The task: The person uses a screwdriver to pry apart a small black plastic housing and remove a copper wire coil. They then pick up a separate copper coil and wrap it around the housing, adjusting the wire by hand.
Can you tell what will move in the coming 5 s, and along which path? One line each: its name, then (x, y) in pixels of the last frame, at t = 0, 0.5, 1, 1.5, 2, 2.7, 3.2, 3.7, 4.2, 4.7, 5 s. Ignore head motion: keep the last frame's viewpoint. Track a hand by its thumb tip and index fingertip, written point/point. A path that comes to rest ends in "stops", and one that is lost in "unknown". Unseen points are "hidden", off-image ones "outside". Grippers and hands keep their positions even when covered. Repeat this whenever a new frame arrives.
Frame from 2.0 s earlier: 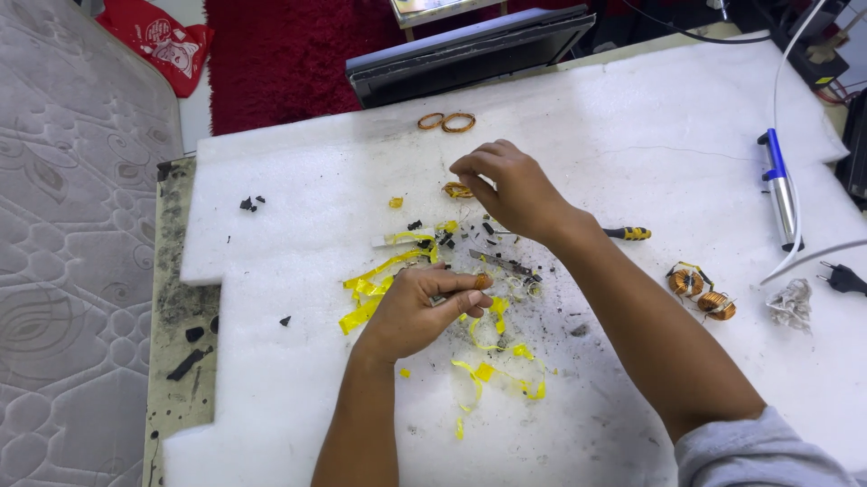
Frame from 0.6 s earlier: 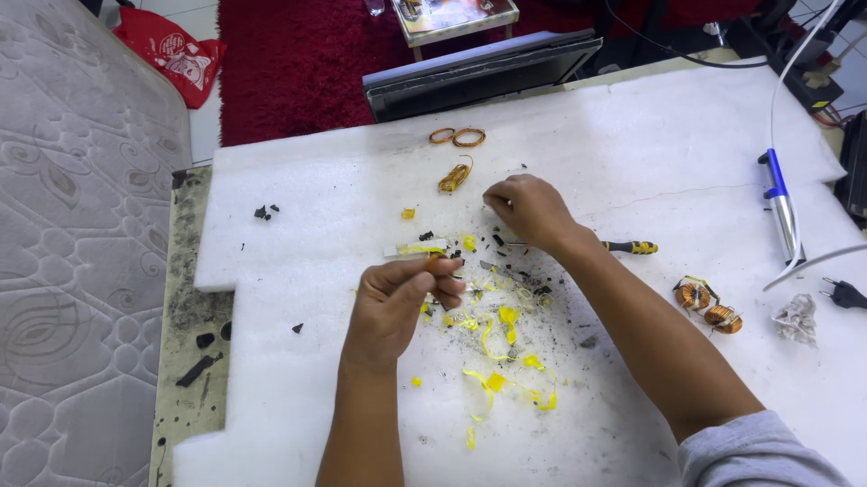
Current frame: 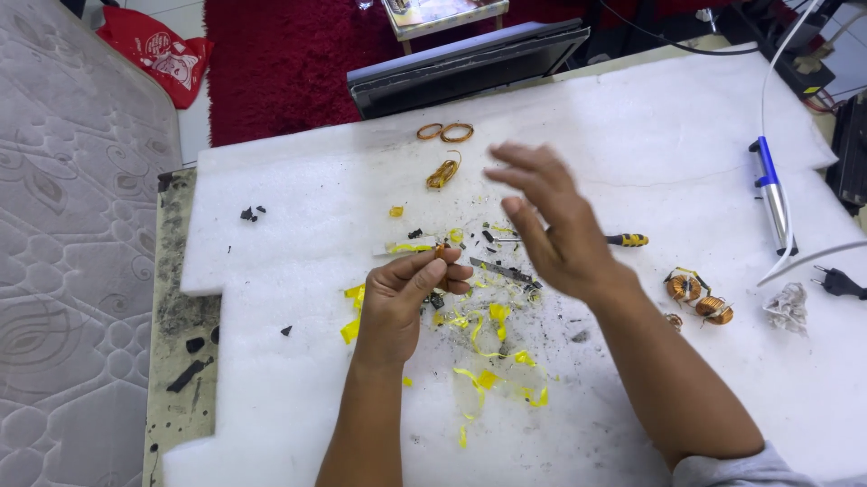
copper wire coil: (440, 253) (416, 254) (409, 226) (428, 235) (459, 263) (431, 243) (472, 271) (421, 240) (465, 260) (434, 267) (420, 234)
left hand: (437, 266)/(453, 251) (401, 253)/(421, 234) (386, 244)/(401, 207) (426, 250)/(432, 216) (454, 276)/(471, 258) (429, 253)/(439, 224) (465, 282)/(487, 270) (410, 252)/(423, 221) (460, 281)/(470, 253) (428, 276)/(448, 255) (413, 254)/(420, 217)
right hand: (509, 197)/(482, 171) (458, 254)/(447, 247) (460, 262)/(449, 254) (463, 266)/(455, 262) (476, 241)/(465, 237) (470, 270)/(462, 267) (486, 234)/(473, 229) (450, 286)/(439, 279) (477, 261)/(473, 256) (465, 262)/(451, 255) (453, 286)/(441, 276)

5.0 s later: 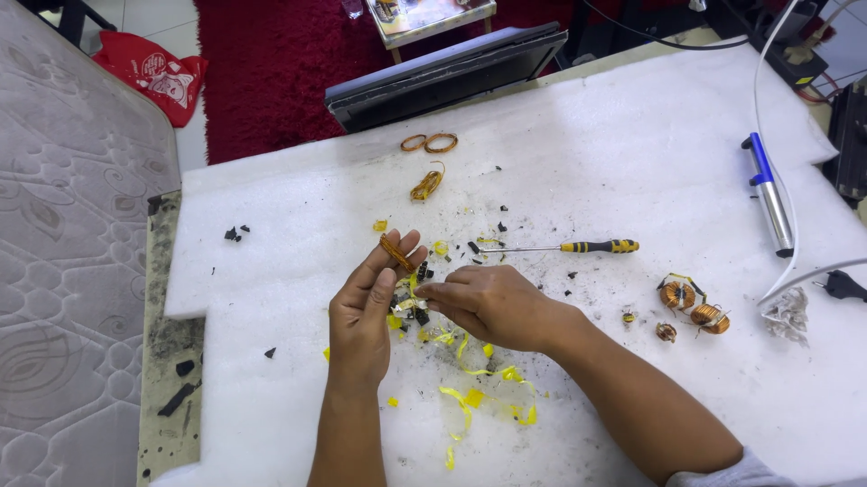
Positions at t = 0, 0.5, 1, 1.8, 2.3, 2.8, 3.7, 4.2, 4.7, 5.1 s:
copper wire coil: (396, 253) (451, 284) (402, 254) (448, 285) (444, 278) (451, 297) (440, 285) (436, 283) (425, 273) (421, 266)
left hand: (388, 275)/(396, 234) (446, 302)/(464, 287) (399, 275)/(407, 238) (437, 295)/(457, 286) (439, 281)/(437, 264) (443, 291)/(436, 277) (428, 276)/(424, 254) (421, 272)/(419, 252) (413, 270)/(406, 249) (409, 269)/(405, 254)
right hand: (434, 303)/(422, 293) (459, 264)/(453, 256) (434, 309)/(426, 299) (452, 275)/(440, 269) (446, 265)/(440, 258) (444, 275)/(438, 267) (444, 260)/(442, 254) (442, 262)/(442, 261) (423, 298)/(422, 262) (429, 283)/(425, 244)

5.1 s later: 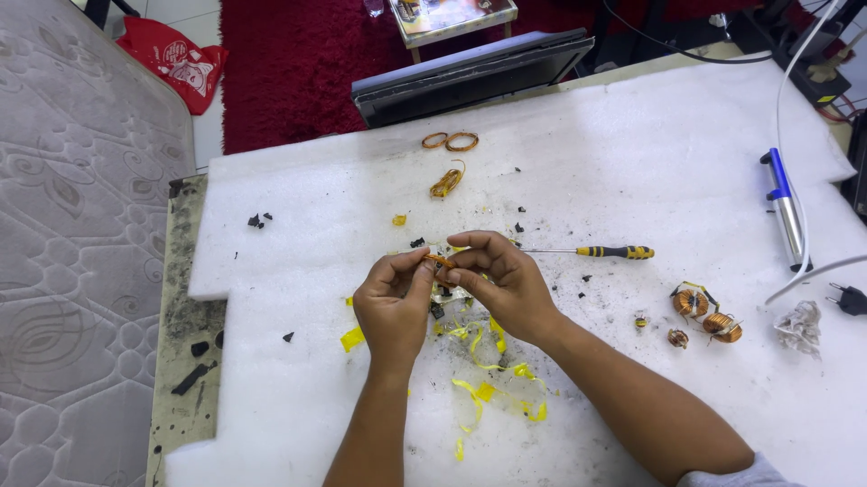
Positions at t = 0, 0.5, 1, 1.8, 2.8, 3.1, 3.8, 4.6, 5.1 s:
copper wire coil: (440, 262) (446, 267) (441, 266) (459, 272) (449, 258) (453, 256) (461, 288) (445, 277) (452, 273)
left hand: (428, 264)/(425, 250) (434, 262)/(431, 255) (428, 261)/(432, 246) (448, 265)/(451, 254) (448, 271)/(439, 260) (450, 270)/(436, 253) (459, 281)/(457, 262) (438, 265)/(438, 250) (448, 279)/(450, 270)
right hand: (447, 279)/(445, 240) (458, 264)/(458, 257) (478, 232)/(475, 244) (456, 269)/(455, 284) (452, 275)/(448, 259) (464, 264)/(463, 267) (467, 263)/(457, 262) (454, 283)/(444, 272) (468, 268)/(462, 256)

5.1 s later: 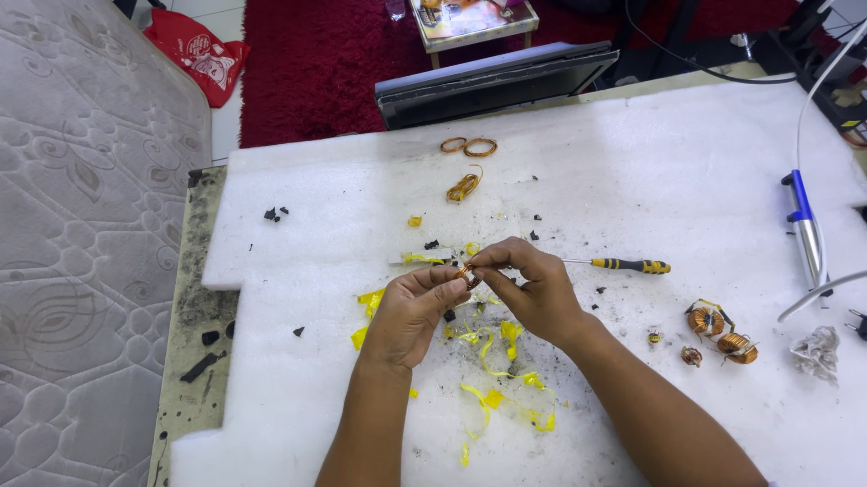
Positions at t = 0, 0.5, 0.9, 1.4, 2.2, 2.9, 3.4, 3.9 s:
left hand: (462, 282)/(463, 274) (458, 274)/(463, 269) (450, 266)/(456, 262) (468, 288)/(458, 273) (448, 270)/(452, 266) (454, 265)/(452, 260) (455, 263)/(455, 260) (459, 273)/(463, 267)
right hand: (482, 272)/(476, 260) (474, 275)/(471, 256) (482, 265)/(475, 257) (483, 260)/(474, 262) (473, 282)/(463, 285) (465, 286)/(465, 275) (466, 277)/(466, 265) (476, 275)/(471, 272)

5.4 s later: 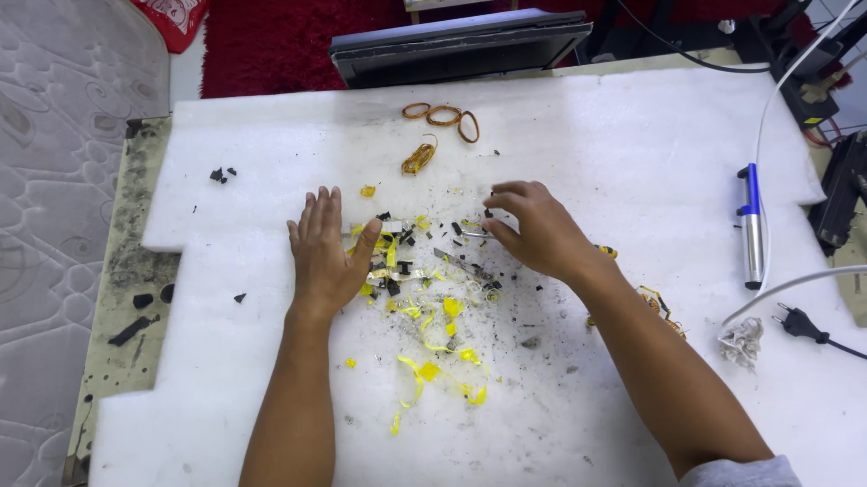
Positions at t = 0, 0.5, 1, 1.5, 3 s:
yellow and black screwdriver: (553, 243) (550, 225) (521, 277) (552, 232) (568, 240)
pile of yellow tape and plastic scraps: (406, 298) (424, 300) (406, 288) (411, 291) (418, 278)
grey metal blade: (465, 266) (465, 266) (465, 266) (465, 266) (477, 234)
left hand: (379, 215)/(338, 194) (451, 270)/(432, 209) (515, 413)/(533, 360) (453, 404)/(394, 281) (406, 227)/(416, 211)
right hand: (490, 223)/(484, 205) (551, 235)/(550, 222) (519, 278)/(507, 266) (539, 249)/(543, 219) (488, 243)/(489, 243)

